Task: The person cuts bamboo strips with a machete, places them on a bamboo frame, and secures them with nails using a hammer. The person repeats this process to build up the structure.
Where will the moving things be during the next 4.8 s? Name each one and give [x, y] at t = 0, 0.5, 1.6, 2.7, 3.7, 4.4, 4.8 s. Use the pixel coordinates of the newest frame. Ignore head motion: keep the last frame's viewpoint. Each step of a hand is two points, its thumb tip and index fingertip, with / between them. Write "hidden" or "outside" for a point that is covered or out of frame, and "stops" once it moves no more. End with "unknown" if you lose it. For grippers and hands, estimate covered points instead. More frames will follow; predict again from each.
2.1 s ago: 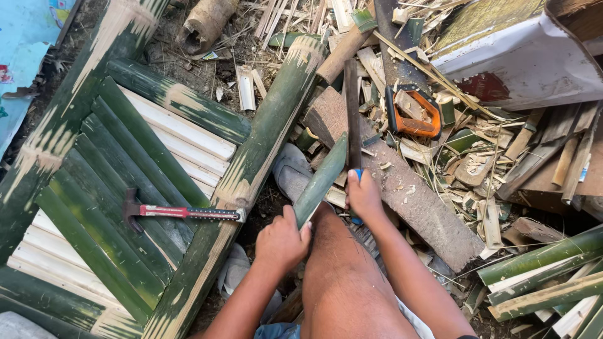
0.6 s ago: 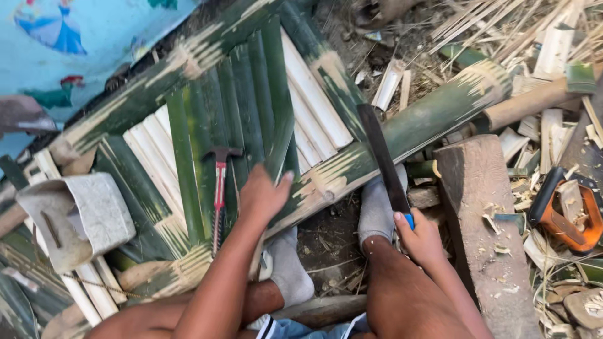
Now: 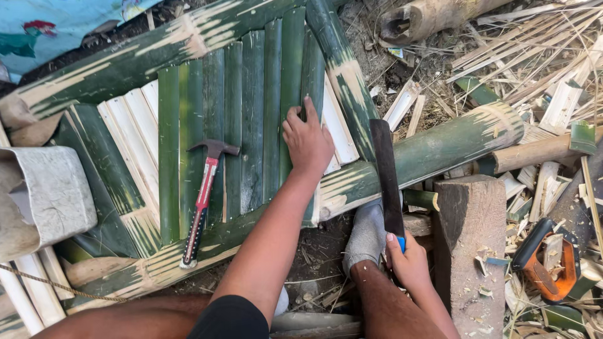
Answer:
machete with blue handle: [390, 193] [390, 190] [393, 197] [395, 212] [384, 171] [469, 267] [505, 303]
pointed green bamboo strip: [312, 118] [310, 112] [309, 118] [310, 130] [312, 131] [298, 133] [363, 184]
left hand: [325, 128]/[307, 98] [323, 118]/[303, 89] [323, 148]/[321, 141] [323, 154]/[320, 145] [329, 153]/[324, 145] [317, 146]/[309, 138] [397, 170]/[376, 175]
right hand: [390, 235]/[389, 240] [386, 232]/[387, 242] [389, 236]/[389, 244] [421, 232]/[430, 227] [436, 155]/[419, 151] [464, 302]/[469, 313] [480, 330]/[483, 338]

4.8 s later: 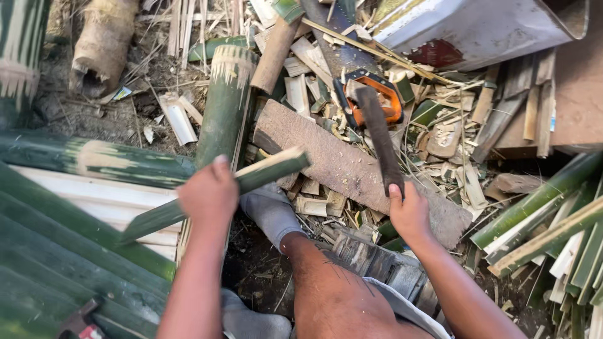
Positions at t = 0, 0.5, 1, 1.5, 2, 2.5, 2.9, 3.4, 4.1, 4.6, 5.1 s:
machete with blue handle: [384, 151] [366, 166] [333, 145] [323, 128] [404, 155] [319, 134] [374, 83] [321, 135] [313, 135] [456, 95] [328, 146]
pointed green bamboo strip: [215, 195] [243, 171] [237, 133] [222, 128] [230, 132] [221, 132] [239, 170] [214, 136] [225, 131] [230, 144] [235, 188]
left hand: [220, 160]/[219, 176] [252, 173]/[247, 161] [244, 137]/[243, 136] [248, 133]/[248, 131] [249, 131]/[250, 131] [264, 142]/[248, 147] [273, 164]/[258, 155] [245, 138]/[247, 135] [246, 144]/[249, 139] [250, 147]/[252, 142] [268, 178]/[258, 173]
right hand: [391, 184]/[399, 186] [377, 204]/[381, 185] [367, 185]/[368, 176] [366, 182]/[367, 169] [377, 184]/[374, 185] [356, 177]/[361, 169] [373, 162]/[370, 160] [350, 177]/[354, 166] [343, 178]/[347, 174] [385, 187]/[378, 168] [346, 187]/[349, 182]

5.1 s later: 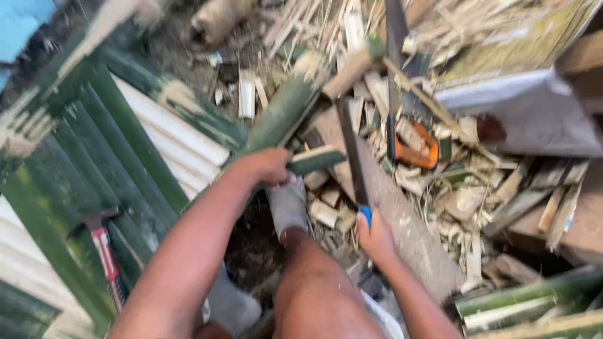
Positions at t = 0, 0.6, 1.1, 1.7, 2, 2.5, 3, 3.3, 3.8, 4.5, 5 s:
machete with blue handle: [355, 168] [362, 139] [353, 139] [411, 138] [346, 156] [350, 153] [360, 142] [344, 152] [221, 156] [217, 144] [219, 149]
pointed green bamboo strip: [259, 176] [261, 136] [261, 133] [259, 141] [260, 148] [230, 158] [160, 119] [141, 125] [127, 138] [133, 142] [136, 141]
left hand: [291, 177]/[284, 170] [288, 144]/[292, 140] [290, 141]/[292, 139] [288, 144]/[289, 144] [283, 146]/[288, 142] [256, 171]/[265, 154] [166, 149]/[157, 116] [168, 140]/[135, 119] [158, 156]/[126, 141] [146, 139]/[119, 112] [150, 142]/[117, 122]
right hand: [359, 210]/[363, 207] [370, 205]/[372, 193] [363, 198]/[368, 195] [373, 206]/[371, 196] [352, 197]/[360, 194] [356, 198]/[362, 202] [362, 193]/[366, 197] [354, 193]/[366, 188] [244, 185]/[252, 173] [240, 179]/[247, 167] [243, 182]/[251, 170]

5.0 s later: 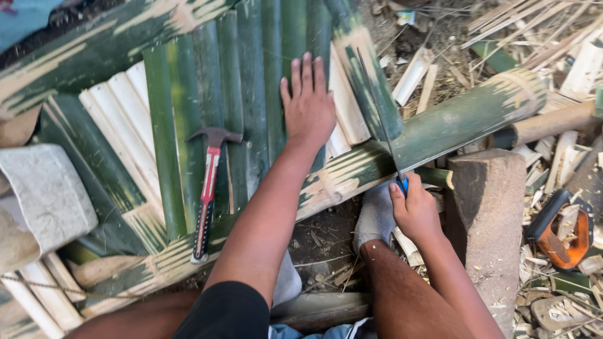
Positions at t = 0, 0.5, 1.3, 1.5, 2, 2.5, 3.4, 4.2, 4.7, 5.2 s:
machete with blue handle: [386, 137] [520, 218] [600, 307] [533, 253] [541, 264] [546, 264] [552, 254] [543, 253] [515, 249] [532, 246]
pointed green bamboo strip: [318, 85] [354, 109] [437, 295] [435, 301] [445, 300] [440, 293] [447, 286] [438, 282] [409, 250] [410, 250]
left hand: [330, 93]/[316, 56] [358, 130]/[349, 90] [480, 297]/[459, 259] [482, 301]/[459, 255] [487, 307]/[462, 266] [485, 296]/[465, 256] [480, 294]/[471, 245] [465, 287]/[466, 238] [435, 270]/[424, 241] [445, 267]/[427, 243]
right hand: [393, 183]/[403, 175] [478, 261]/[482, 256] [496, 311]/[504, 300] [478, 289]/[483, 283] [482, 300]/[489, 295] [486, 300]/[487, 293] [489, 285]/[496, 279] [491, 271]/[491, 270] [475, 273]/[472, 273] [503, 284]/[505, 280]

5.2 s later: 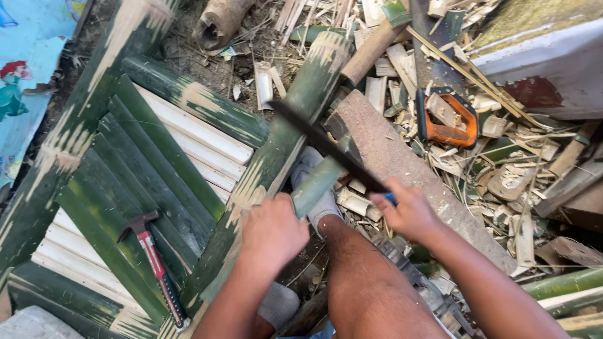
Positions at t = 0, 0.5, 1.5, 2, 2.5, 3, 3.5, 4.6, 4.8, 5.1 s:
machete with blue handle: [344, 160] [375, 135] [317, 160] stops
pointed green bamboo strip: [275, 224] [241, 207] [160, 141] [165, 164] stops
claw hammer with red handle: [156, 265] [156, 265] [156, 265] [156, 265] [171, 272] [167, 240] [159, 281] [215, 174] [229, 167] [267, 159]
small box of nails: hidden hidden hidden hidden outside outside outside [97, 231] [113, 218] [111, 223]
left hand: [302, 219]/[284, 210] [251, 198]/[224, 185] [173, 143]/[138, 130] [106, 262]/[104, 255] outside outside outside [126, 252]/[121, 240] [120, 231]/[118, 226] [111, 234]/[108, 224]
right hand: [372, 199]/[379, 194] [395, 175]/[408, 157] [230, 192]/[219, 178] [217, 235]/[204, 225] [163, 336]/[154, 322] [182, 292]/[160, 288] [168, 321]/[143, 321] [235, 228]/[214, 198] [236, 218]/[218, 186] [269, 186]/[267, 175]

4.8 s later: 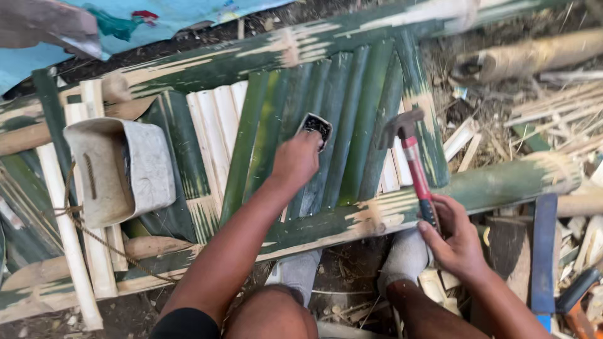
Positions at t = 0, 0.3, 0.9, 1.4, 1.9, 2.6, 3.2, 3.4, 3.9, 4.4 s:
claw hammer with red handle: [420, 181] [424, 196] [454, 157] [420, 117] [440, 123] [434, 115] [424, 107] [428, 115] [444, 114] [450, 113]
small box of nails: [316, 131] [310, 132] [306, 146] stops
left hand: [315, 144]/[317, 140] [309, 140]/[313, 132] [405, 82]/[403, 71] [382, 84]/[382, 77] [381, 81]/[380, 74] [389, 76]/[387, 74] [387, 76]/[387, 75] [389, 76]/[383, 71] [397, 114]/[394, 95] [396, 111]/[394, 92]
right hand: [420, 224]/[433, 192] [431, 220]/[428, 211] [459, 183]/[451, 178] [430, 138]/[422, 148] [444, 144]/[434, 153] [430, 138]/[435, 134] [422, 131]/[430, 132] [423, 132]/[431, 130] [434, 138]/[439, 134] [444, 136]/[452, 138]

